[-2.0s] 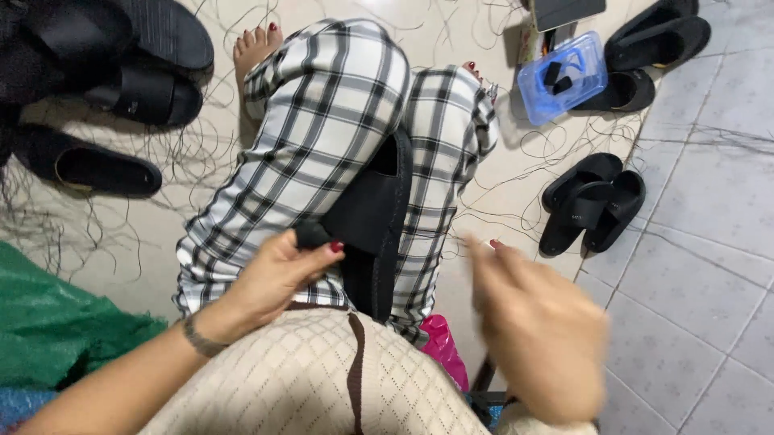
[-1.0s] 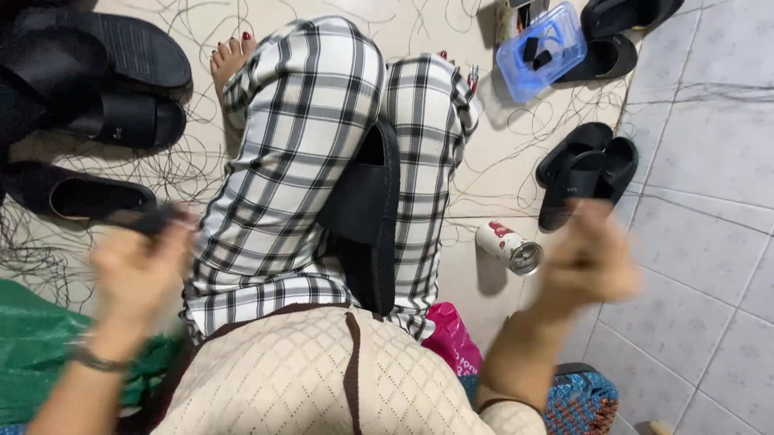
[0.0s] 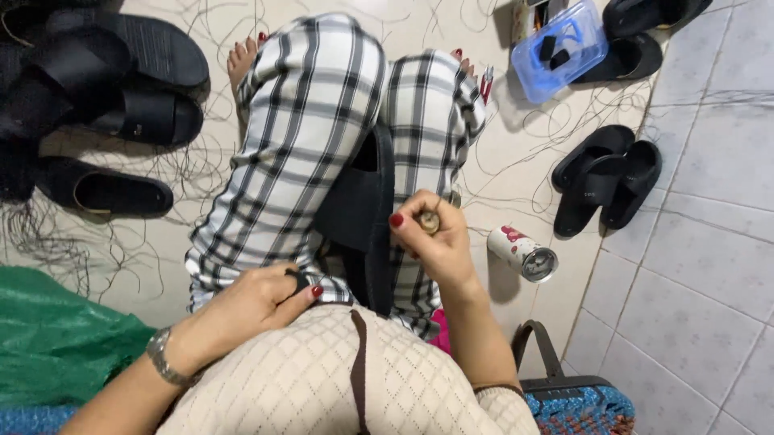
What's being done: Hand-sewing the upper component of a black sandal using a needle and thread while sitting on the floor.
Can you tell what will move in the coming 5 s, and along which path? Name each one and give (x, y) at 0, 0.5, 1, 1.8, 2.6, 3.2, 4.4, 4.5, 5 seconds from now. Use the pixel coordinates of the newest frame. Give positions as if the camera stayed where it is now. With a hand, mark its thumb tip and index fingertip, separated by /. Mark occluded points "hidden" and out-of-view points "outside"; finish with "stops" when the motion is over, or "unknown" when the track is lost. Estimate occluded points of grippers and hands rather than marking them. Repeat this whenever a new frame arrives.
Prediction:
black slide sandal: (360, 215) (360, 215) (364, 216) (362, 213) (370, 194) (361, 205) stops
wooden-handled sewing awl: (428, 222) (425, 221) (423, 230) (409, 225) (444, 200) (433, 235) (435, 246) (451, 269) (680, 226)
black sewing thread: (317, 260) (301, 226) hidden hidden hidden (340, 254) (291, 219) (294, 223) (212, 216)
left hand: (310, 298)/(282, 312) (310, 238)/(264, 210) (371, 262)/(365, 162) (374, 250)/(348, 191) (335, 273)/(325, 237) (327, 273)/(332, 264) (265, 237)/(261, 214) (274, 237)/(269, 216) (91, 217)/(73, 204)
right hand: (396, 221)/(404, 225) (424, 231)/(394, 204) (436, 252)/(399, 204) (394, 231)/(382, 209) (431, 193)/(423, 186) (357, 267)/(356, 266) (397, 258)/(406, 260) (424, 276)/(426, 277) (669, 178)/(676, 189)

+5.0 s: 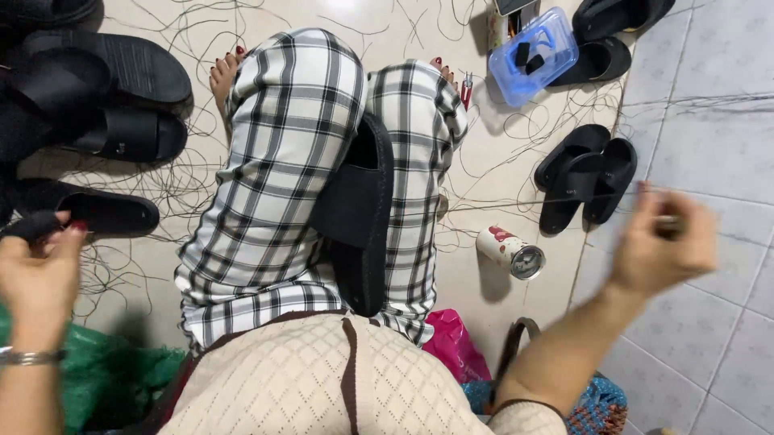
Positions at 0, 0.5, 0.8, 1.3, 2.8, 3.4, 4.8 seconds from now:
wooden-handled sewing awl: (668, 225) (418, 245) (437, 225) (425, 229) (431, 240) (485, 262) (458, 237)
black sewing thread: (206, 227) (309, 246) (316, 231) (249, 210) (338, 276) (407, 232) (312, 232)
left hand: (81, 231)/(62, 218) (303, 288)/(277, 291) (322, 256)/(300, 237) (169, 193)/(147, 235) (326, 285)/(330, 268) (314, 248)/(311, 228) (310, 277)/(285, 278)
right hand: (656, 178)/(663, 189) (389, 231)/(397, 239) (400, 215)/(405, 225) (417, 236)/(390, 204) (361, 275)/(352, 268) (499, 271)/(476, 243) (440, 231)/(437, 189)

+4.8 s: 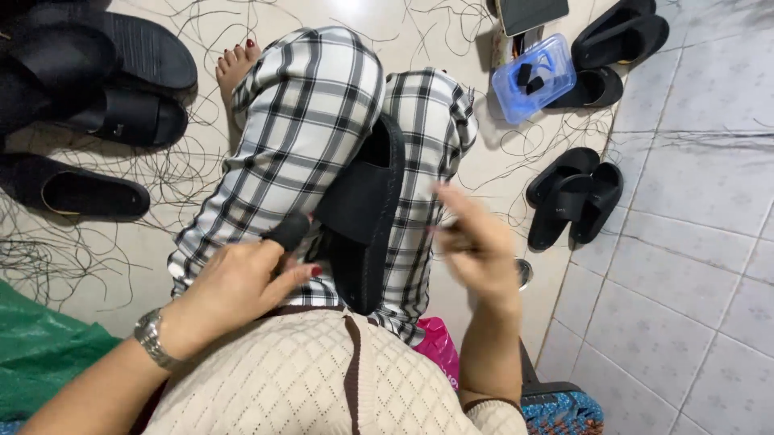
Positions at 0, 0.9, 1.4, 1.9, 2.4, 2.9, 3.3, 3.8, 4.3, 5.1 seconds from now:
wooden-handled sewing awl: (460, 239) (430, 225) (433, 225) (428, 232) (417, 223) (432, 232) (444, 242) (426, 235) (496, 285) (654, 255)
black sewing thread: (314, 227) hidden hidden hidden hidden hidden (324, 268) (333, 252) (313, 224) (490, 218)
left hand: (308, 273)/(282, 273) (179, 179)/(131, 120) (357, 264)/(369, 149) (365, 259)/(342, 197) (373, 254)/(368, 161) (339, 235)/(305, 217) (305, 283)/(313, 266) (325, 254)/(320, 255) (279, 250)/(279, 220) (57, 226)/(63, 200)
right hand: (441, 234)/(442, 192) (420, 233)/(396, 203) (437, 236)/(402, 201) (423, 240)/(403, 208) (403, 229)/(388, 206) (407, 231)/(407, 207) (344, 277)/(341, 273) (407, 228)/(409, 227) (442, 284)/(461, 224) (666, 211)/(657, 214)

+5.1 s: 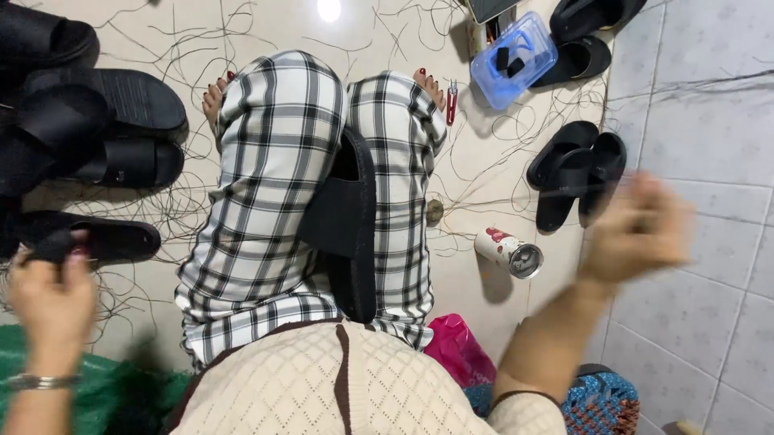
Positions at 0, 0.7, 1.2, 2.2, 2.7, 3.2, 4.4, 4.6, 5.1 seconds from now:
wooden-handled sewing awl: (643, 222) (492, 200) (430, 224) (406, 219) (393, 212) (418, 235) (410, 240) (420, 266) (537, 201)
black sewing thread: (472, 205) (296, 232) (386, 225) hidden hidden (318, 282) (275, 244) (273, 245) (466, 187)
left hand: (70, 264)/(72, 240) (283, 270)/(278, 254) (294, 294)/(311, 248) (341, 267)/(330, 157) (360, 244)/(339, 180) (314, 294)/(323, 282) (248, 261)/(251, 240) (249, 266)/(251, 248) (117, 252)/(111, 263)
right hand: (651, 175)/(643, 179) (489, 194)/(483, 161) (398, 224)/(398, 227) (408, 225)/(367, 205) (385, 217)/(364, 200) (326, 290)/(315, 255) (396, 235)/(386, 223) (400, 282)/(394, 272) (537, 178)/(533, 180)

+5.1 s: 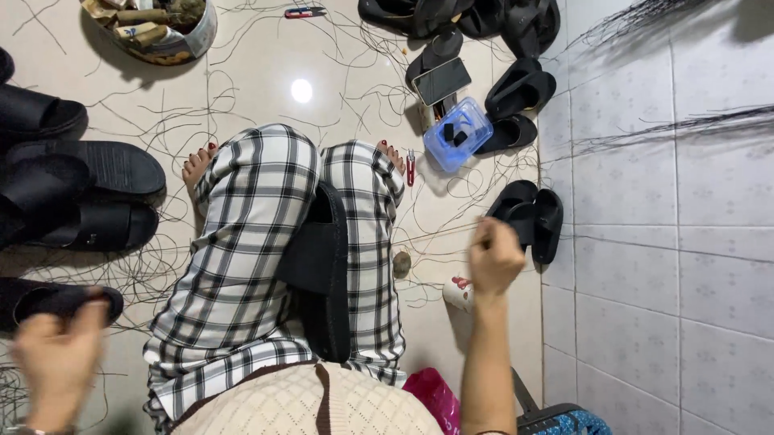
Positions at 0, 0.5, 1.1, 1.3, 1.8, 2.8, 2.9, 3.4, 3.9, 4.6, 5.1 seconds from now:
black slide sandal: (317, 266) (317, 266) (317, 266) (317, 266) (322, 257) (325, 258) (327, 260) (314, 250) (319, 264) (315, 258) (310, 271)
wooden-handled sewing awl: (490, 242) (392, 276) (396, 251) (396, 258) (383, 255) (367, 256) (369, 256) (386, 272) (364, 255) (368, 268) (366, 272)
black sewing thread: (429, 232) (288, 304) (289, 312) hidden hidden hidden hidden (294, 314) (317, 300) (303, 303) (300, 308)
left hand: (91, 309)/(83, 321) (284, 337)/(257, 350) (274, 353)/(247, 376) (124, 262)/(95, 265) (326, 309)/(318, 212) (329, 296)/(314, 222) (328, 293)/(314, 220) (288, 337)/(298, 319) (320, 291)/(311, 280) (292, 319)/(293, 311) (294, 314)/(296, 309)
right hand: (488, 223)/(484, 224) (366, 279)/(361, 242) (370, 254)/(368, 246) (385, 266)/(363, 236) (387, 265)/(352, 242) (361, 263)/(340, 241) (354, 260)/(340, 241) (293, 320)/(287, 304) (360, 259)/(360, 255) (338, 277)/(333, 251) (370, 279)/(348, 253)

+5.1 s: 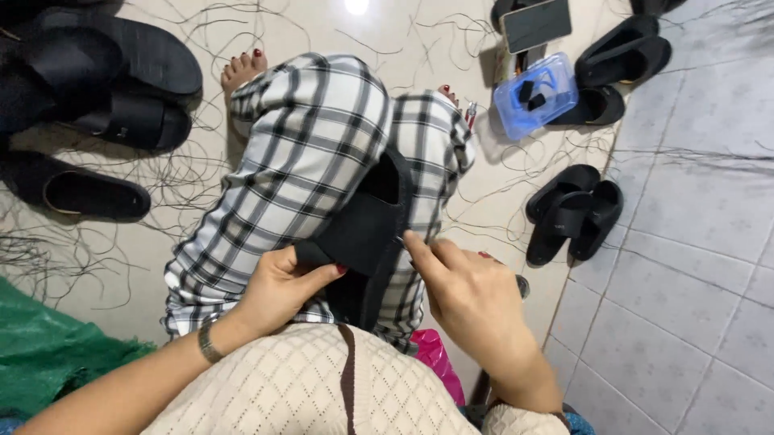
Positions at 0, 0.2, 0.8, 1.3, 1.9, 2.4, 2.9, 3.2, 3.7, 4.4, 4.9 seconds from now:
black slide sandal: (366, 238) (379, 228) stops
wooden-handled sewing awl: (435, 260) (526, 309) (487, 276) (510, 275) (490, 279) (477, 281) (478, 262) (739, 314) (455, 248) (447, 240) (444, 243)
black sewing thread: (342, 268) (439, 256) (308, 233) (300, 235) (295, 234) (294, 234) (281, 234) (229, 234) (349, 264) hidden hidden
left hand: (335, 274)/(338, 268) (302, 270)/(308, 243) (276, 240)/(274, 218) (270, 244)/(263, 224) (244, 240)/(243, 226) (245, 241)/(246, 225) (230, 243)/(221, 224) (105, 229)/(80, 211) (317, 301)/(345, 275) (229, 183)/(188, 132) (381, 264)/(378, 200)
right hand: (431, 263)/(414, 229) (527, 343)/(505, 287) (459, 273)/(458, 286) (476, 260)/(479, 249) (436, 301)/(449, 255) (437, 275)/(435, 265) (459, 218)/(450, 221) (721, 304)/(768, 304) (422, 222)/(423, 227) (439, 242)/(412, 212) (452, 262)/(420, 207)

